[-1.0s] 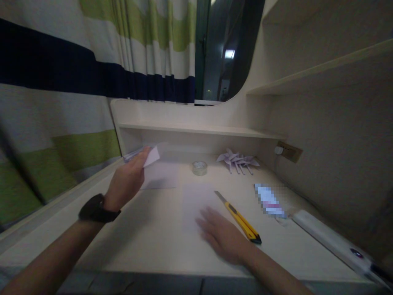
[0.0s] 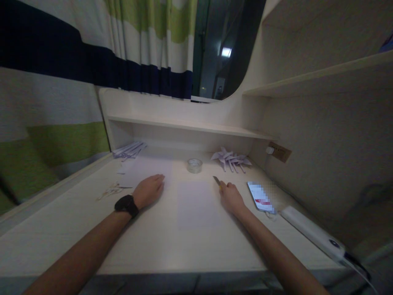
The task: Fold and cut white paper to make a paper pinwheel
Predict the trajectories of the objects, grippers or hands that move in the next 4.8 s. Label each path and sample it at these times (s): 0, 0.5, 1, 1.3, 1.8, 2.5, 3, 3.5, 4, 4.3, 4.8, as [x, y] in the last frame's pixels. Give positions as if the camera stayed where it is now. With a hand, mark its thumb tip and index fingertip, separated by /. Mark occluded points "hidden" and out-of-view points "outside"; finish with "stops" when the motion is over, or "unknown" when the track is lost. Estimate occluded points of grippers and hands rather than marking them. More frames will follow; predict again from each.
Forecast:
white paper sheet: [195, 204] [197, 204] [199, 201] [196, 186] [195, 185] [201, 195] [204, 202] [203, 200] stops
yellow utility knife: [223, 188] [215, 179] stops
left hand: [163, 187]/[166, 181] [190, 196]/[186, 186] [188, 194]/[186, 186] [173, 171]/[177, 171] [183, 180]/[180, 189] [178, 181]/[176, 184] [180, 187]/[180, 190] [179, 186]/[182, 186] [180, 184]/[180, 187] stops
right hand: [223, 190]/[222, 184] [210, 186]/[209, 182] [204, 185]/[208, 177] [208, 178]/[210, 170] [207, 177]/[208, 175] [207, 184]/[208, 186] [211, 191]/[209, 192] stops

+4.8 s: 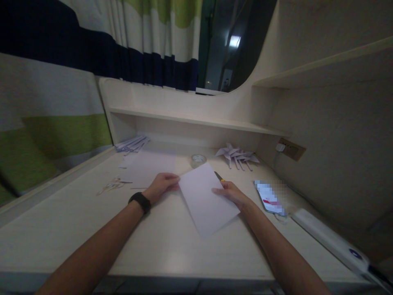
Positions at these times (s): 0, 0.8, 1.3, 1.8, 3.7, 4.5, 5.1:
white paper sheet: [208, 198] [208, 198] [208, 195] [207, 193] [195, 187] [200, 213] [200, 208]
right hand: [214, 191]/[213, 191] [214, 189]/[213, 189] [217, 190]/[211, 185] [217, 190]/[212, 185] [211, 190]/[204, 183] [198, 192]/[204, 179] [201, 190]/[206, 178]

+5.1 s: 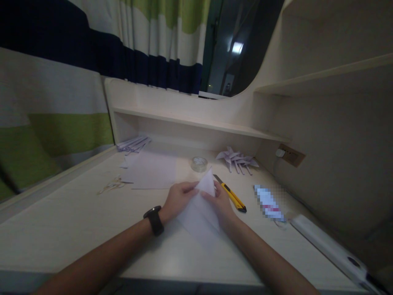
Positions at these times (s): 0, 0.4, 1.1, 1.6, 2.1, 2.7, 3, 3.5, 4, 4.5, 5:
white paper sheet: [201, 211] [199, 199] [201, 209] [198, 209] [202, 187] [198, 172] [195, 175] [195, 176] stops
left hand: [198, 190]/[202, 183] [196, 183]/[199, 177] [198, 187]/[201, 183] [201, 183]/[203, 178] [199, 168]/[201, 163] [205, 153]/[209, 149] [200, 155]/[209, 152] [204, 157]/[209, 152] [202, 157]/[207, 151] [204, 157]/[208, 151] [203, 154]/[207, 149]
right hand: [202, 192]/[207, 181] [203, 172]/[203, 171] [206, 177]/[205, 177] [210, 172]/[211, 175] [211, 153]/[213, 156] [213, 144]/[213, 148] [212, 148]/[212, 149] [212, 148]/[212, 149] [208, 151]/[209, 154] [209, 150]/[211, 155] [207, 152]/[209, 158]

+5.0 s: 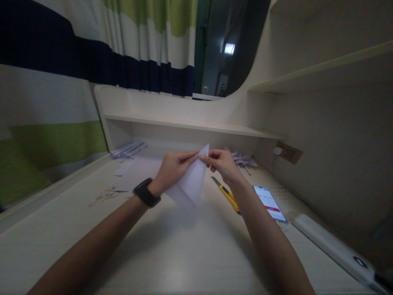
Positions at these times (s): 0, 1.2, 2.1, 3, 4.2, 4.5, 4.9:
left hand: [197, 157]/[201, 152] [197, 161]/[203, 156] [199, 163]/[205, 158] [197, 160]/[201, 155] [196, 157]/[196, 154] [194, 155]/[193, 152] [192, 152]/[190, 149]
right hand: [200, 155]/[204, 162] [208, 148]/[208, 152] [210, 150]/[213, 154] [205, 150]/[205, 156] [199, 155]/[201, 160] [198, 156]/[199, 161] [197, 158]/[199, 163]

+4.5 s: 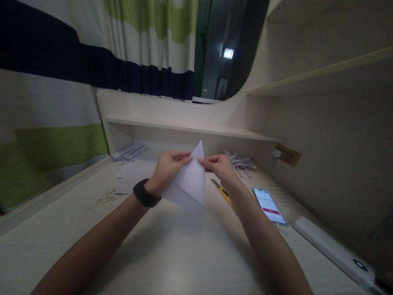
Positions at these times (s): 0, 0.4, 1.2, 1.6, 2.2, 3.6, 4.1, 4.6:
white paper sheet: [189, 184] [189, 181] [188, 175] [186, 177] [182, 183] [194, 216] [191, 222] [184, 218]
left hand: [194, 158]/[193, 155] [192, 155]/[190, 152] [189, 152]/[186, 149] [187, 150]/[183, 148] [185, 155]/[182, 153] [184, 181]/[185, 184] [185, 185]/[184, 191] [180, 184]/[175, 188]
right hand: [198, 159]/[199, 163] [197, 161]/[199, 166] [196, 162]/[197, 168] [194, 164]/[195, 170] [196, 178]/[198, 185] [195, 195]/[198, 198] [192, 200]/[191, 199] [192, 202]/[194, 204]

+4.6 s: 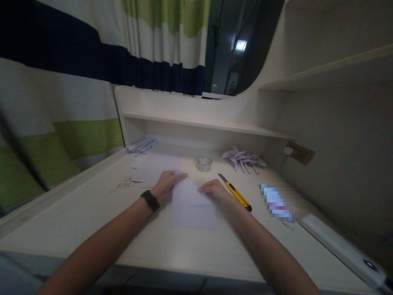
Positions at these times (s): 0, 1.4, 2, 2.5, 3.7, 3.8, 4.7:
white paper sheet: [192, 206] [209, 225] [218, 221] [211, 223] [200, 224] [199, 224] [209, 222]
left hand: [189, 176]/[184, 179] [192, 206]/[192, 208] [185, 206]/[184, 209] [189, 196]/[191, 198] [183, 202]/[181, 206] [184, 203]/[181, 206] [185, 190]/[184, 195]
right hand: [200, 192]/[202, 195] [202, 208]/[201, 209] [212, 205]/[212, 205] [205, 205]/[204, 205] unknown

